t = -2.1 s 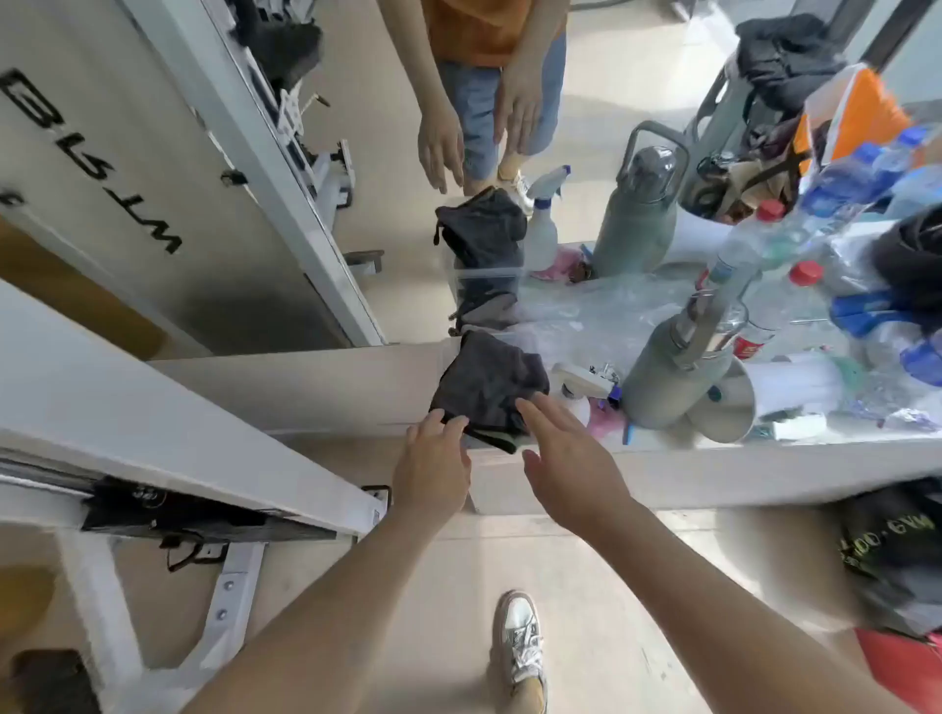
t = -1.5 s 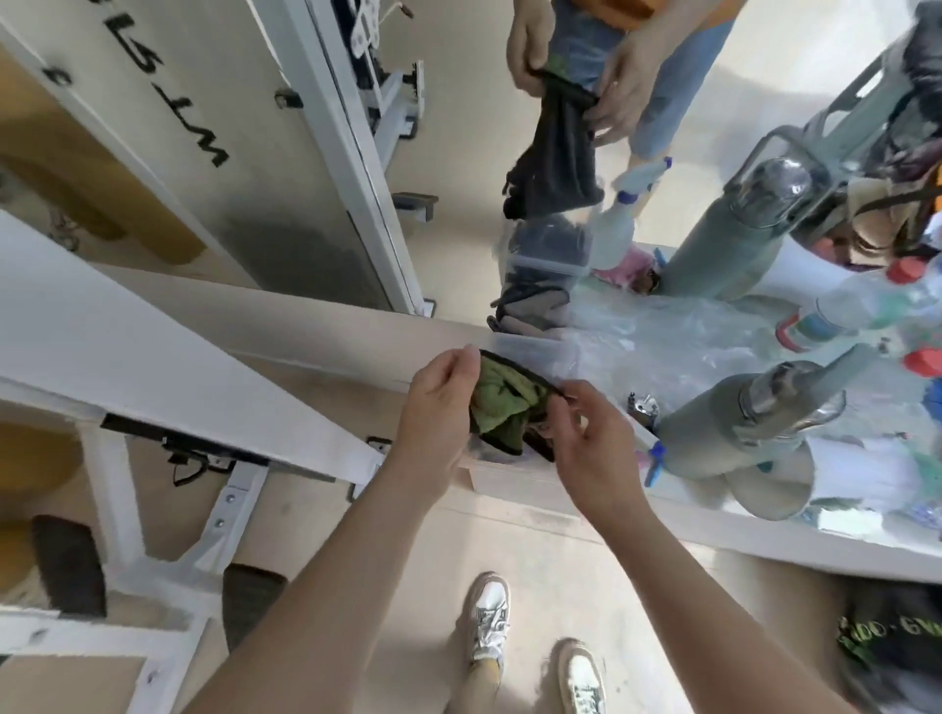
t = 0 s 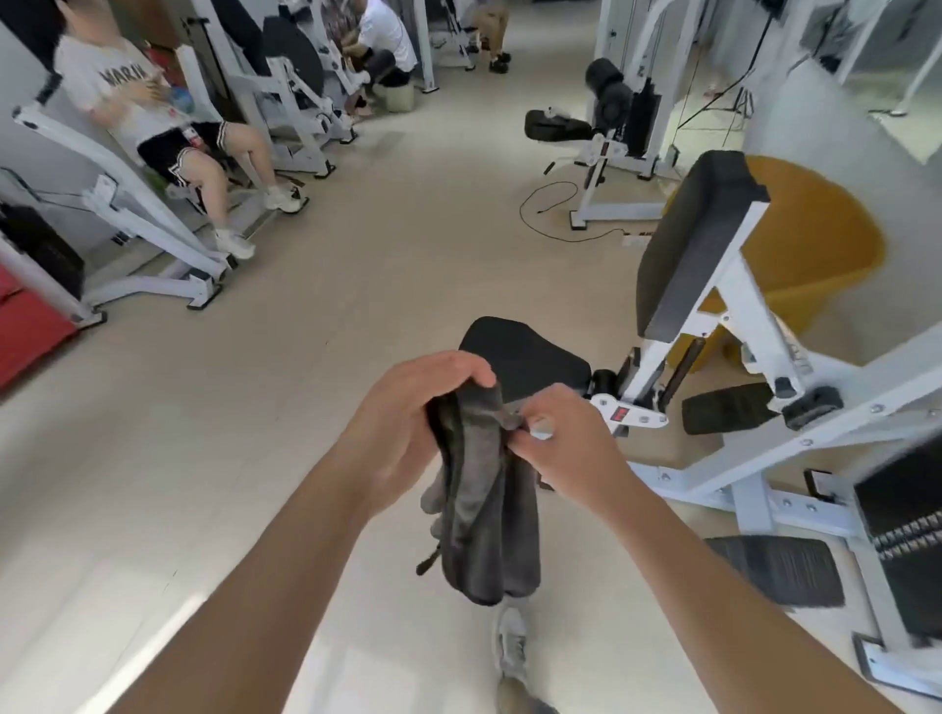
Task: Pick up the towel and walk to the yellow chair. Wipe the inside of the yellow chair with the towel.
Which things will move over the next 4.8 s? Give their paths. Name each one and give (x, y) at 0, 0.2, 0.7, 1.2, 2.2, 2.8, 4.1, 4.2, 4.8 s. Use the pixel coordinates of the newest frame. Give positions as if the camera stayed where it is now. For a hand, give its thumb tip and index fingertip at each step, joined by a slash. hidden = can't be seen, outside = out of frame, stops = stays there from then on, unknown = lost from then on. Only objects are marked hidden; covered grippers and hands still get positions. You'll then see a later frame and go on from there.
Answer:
dark gray and green towel: (486, 493) (463, 406) (397, 220) (408, 138) (586, 69) (664, 128) (677, 234) stops
left hand: (481, 387)/(491, 392) (431, 334)/(428, 305) (357, 186)/(370, 164) (395, 110)/(400, 102) (592, 83)/(594, 79) (679, 128)/(683, 131) (650, 238)/(657, 242) (651, 234)/(656, 238) (660, 223)/(660, 225)
right hand: (509, 434)/(513, 437) (474, 371)/(487, 366) (455, 199)/(456, 217) (440, 148)/(440, 130) (596, 63)/(610, 49) (677, 133)/(684, 124) (662, 237)/(668, 228) (663, 239)/(670, 230) (665, 228)/(676, 226)

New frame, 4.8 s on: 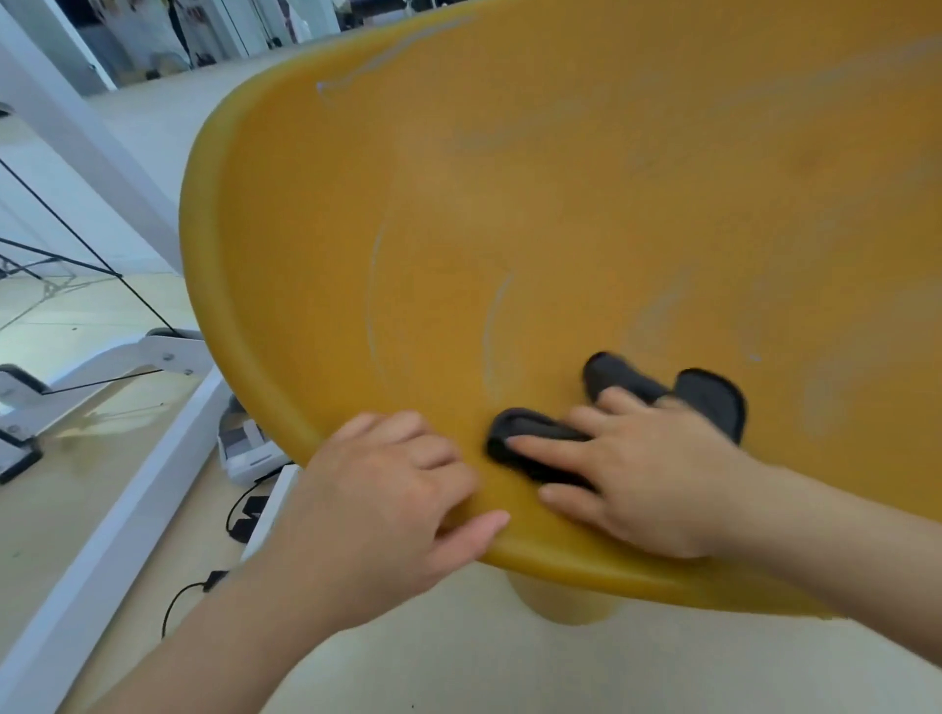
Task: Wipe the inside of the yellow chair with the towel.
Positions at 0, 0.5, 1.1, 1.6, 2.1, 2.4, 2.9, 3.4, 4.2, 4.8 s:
dark gray and green towel: (626, 412) (481, 476) (599, 490) (727, 491) (846, 471) outside outside (895, 410) outside (791, 416)
left hand: (502, 507)/(460, 502) (406, 448)/(398, 450) (464, 493)/(470, 492) (703, 450)/(723, 420) (825, 558)/(781, 489) (923, 544)/(875, 504) outside (885, 519)/(802, 495) (812, 537)/(782, 456) (784, 521)/(737, 471)
right hand: (537, 481)/(499, 420) (416, 441)/(387, 444) (587, 507)/(577, 447) (668, 493)/(653, 481) (816, 497)/(764, 456) outside outside (867, 480)/(840, 450) outside (766, 477)/(726, 429)

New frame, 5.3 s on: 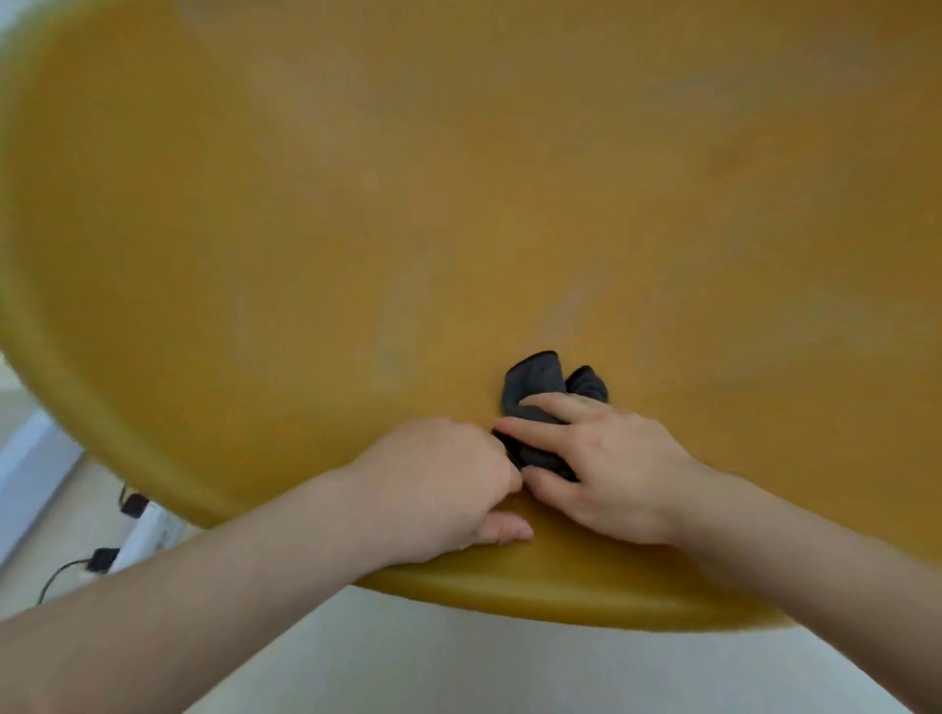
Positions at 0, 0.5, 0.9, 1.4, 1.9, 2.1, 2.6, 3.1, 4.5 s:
dark gray and green towel: (545, 405) (361, 426) (212, 316) (121, 275) (98, 213) (202, 360) (144, 330) (114, 207) (231, 255)
left hand: (533, 519)/(518, 483) (135, 368)/(97, 298) (116, 340)/(26, 220) (11, 238)/outside outside (99, 298)/(131, 223) (10, 299)/outside outside outside
right hand: (512, 473)/(484, 417) (362, 505)/(327, 386) (142, 336)/(138, 245) (77, 283)/(52, 175) (13, 224)/(21, 139) (157, 406)/(117, 327) (102, 362)/(61, 293) (44, 202)/(65, 126) (179, 242)/(194, 180)

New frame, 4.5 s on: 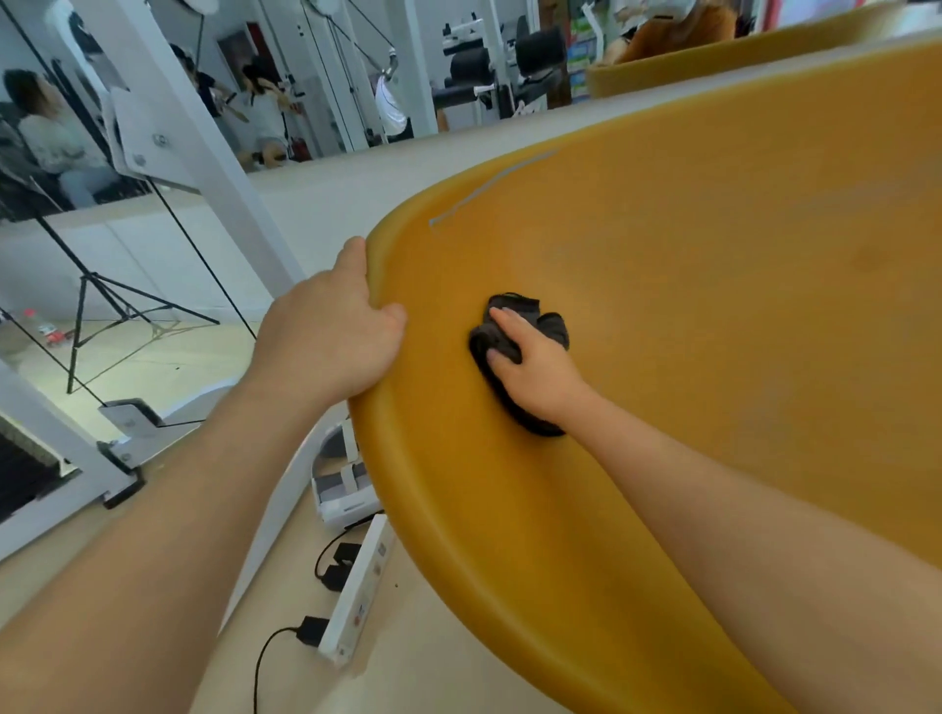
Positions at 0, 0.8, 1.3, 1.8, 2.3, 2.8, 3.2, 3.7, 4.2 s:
dark gray and green towel: (517, 353) (479, 199) (496, 239) (509, 345) (586, 398) (603, 430) (591, 483) (620, 475) (677, 481)
left hand: (400, 285)/(373, 233) (376, 195)/(383, 233) (376, 199)/(381, 224) (402, 300)/(386, 205) (535, 484)/(481, 404) (579, 534)/(533, 497) (601, 501)/(558, 506) (653, 560)/(607, 500) (702, 585)/(625, 499)
right hand: (486, 345)/(490, 300) (450, 185)/(470, 142) (464, 235)/(478, 190) (475, 337)/(482, 293) (558, 405)/(551, 361) (590, 453)/(560, 412) (572, 506)/(534, 451) (612, 506)/(578, 457) (667, 512)/(637, 466)

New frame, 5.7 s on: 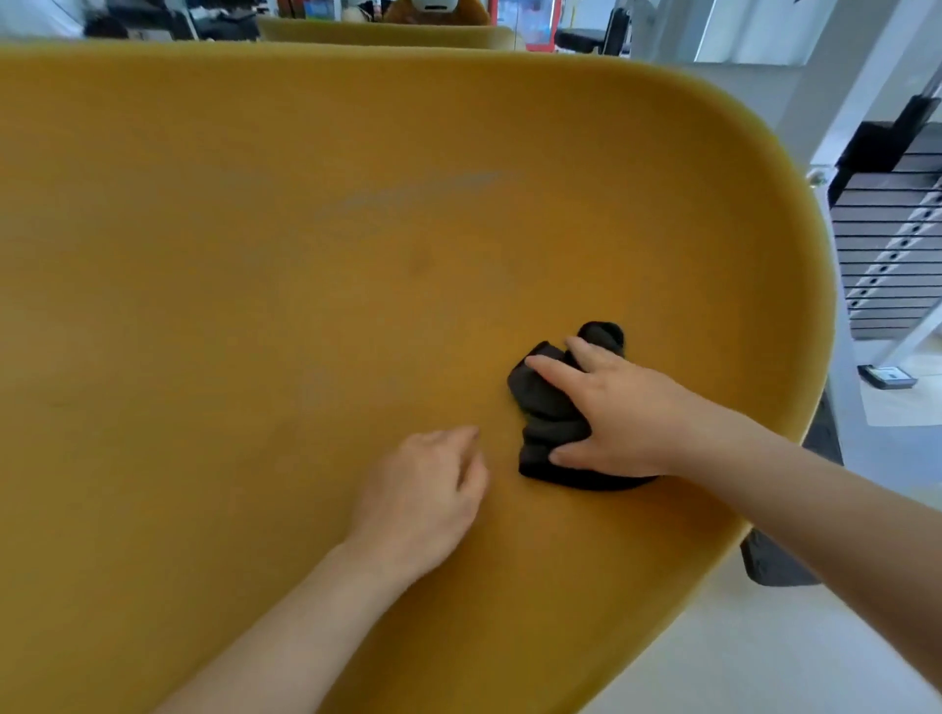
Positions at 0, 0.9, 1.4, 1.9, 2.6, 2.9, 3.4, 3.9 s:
dark gray and green towel: (567, 409) (242, 462) (367, 422) (390, 353) (197, 470) (171, 444) (82, 399) (141, 385)
left hand: (488, 444)/(484, 407) (179, 443)/(141, 410) (306, 423)/(303, 371) (301, 466)/(291, 410) (97, 432)/(124, 412) (252, 471)/(259, 414) (155, 429)/(181, 377) (203, 432)/(215, 366)
right hand: (538, 456)/(522, 355) (324, 467)/(299, 429) (306, 460)/(319, 375) (331, 368)/(341, 333) (148, 430)/(94, 431) (275, 397)/(264, 370) (251, 418)/(252, 374) (223, 415)/(238, 335)

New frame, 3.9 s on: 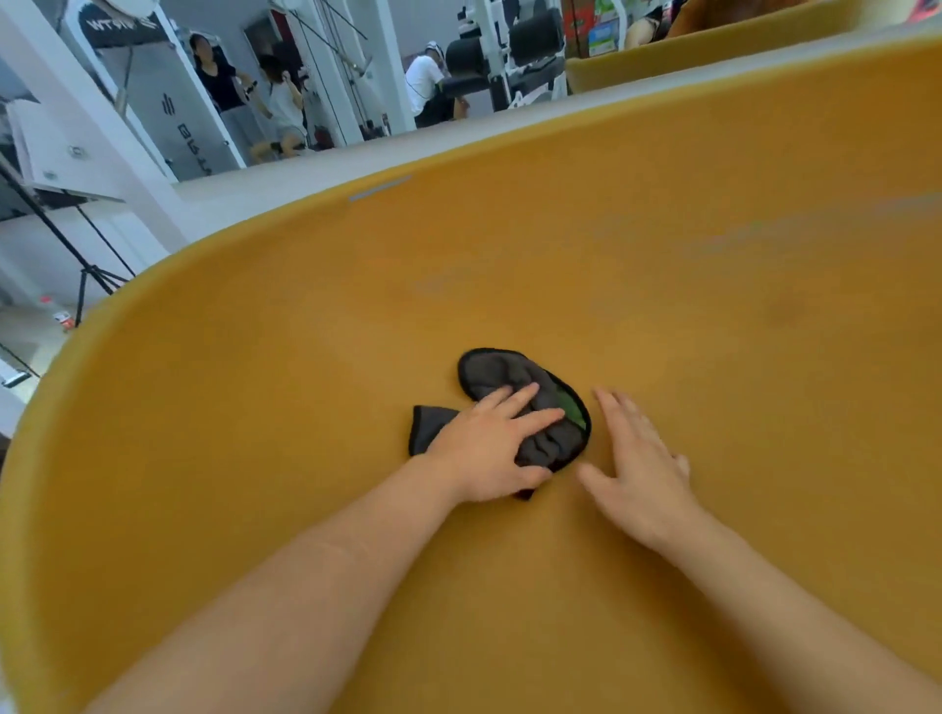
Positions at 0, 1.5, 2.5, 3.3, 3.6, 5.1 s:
dark gray and green towel: (508, 415) (369, 244) (446, 442) (613, 274) (551, 422) (717, 572)
left hand: (553, 469)/(561, 406) (237, 236)/(234, 172) (392, 340)/(392, 290) (483, 486)/(468, 406) (488, 493)/(473, 408) (603, 474)/(589, 430)
right hand: (574, 459)/(590, 382) (373, 218)/(357, 172) (376, 421)/(367, 395) (582, 265)/(581, 219) (528, 413)/(507, 396) (667, 560)/(643, 512)

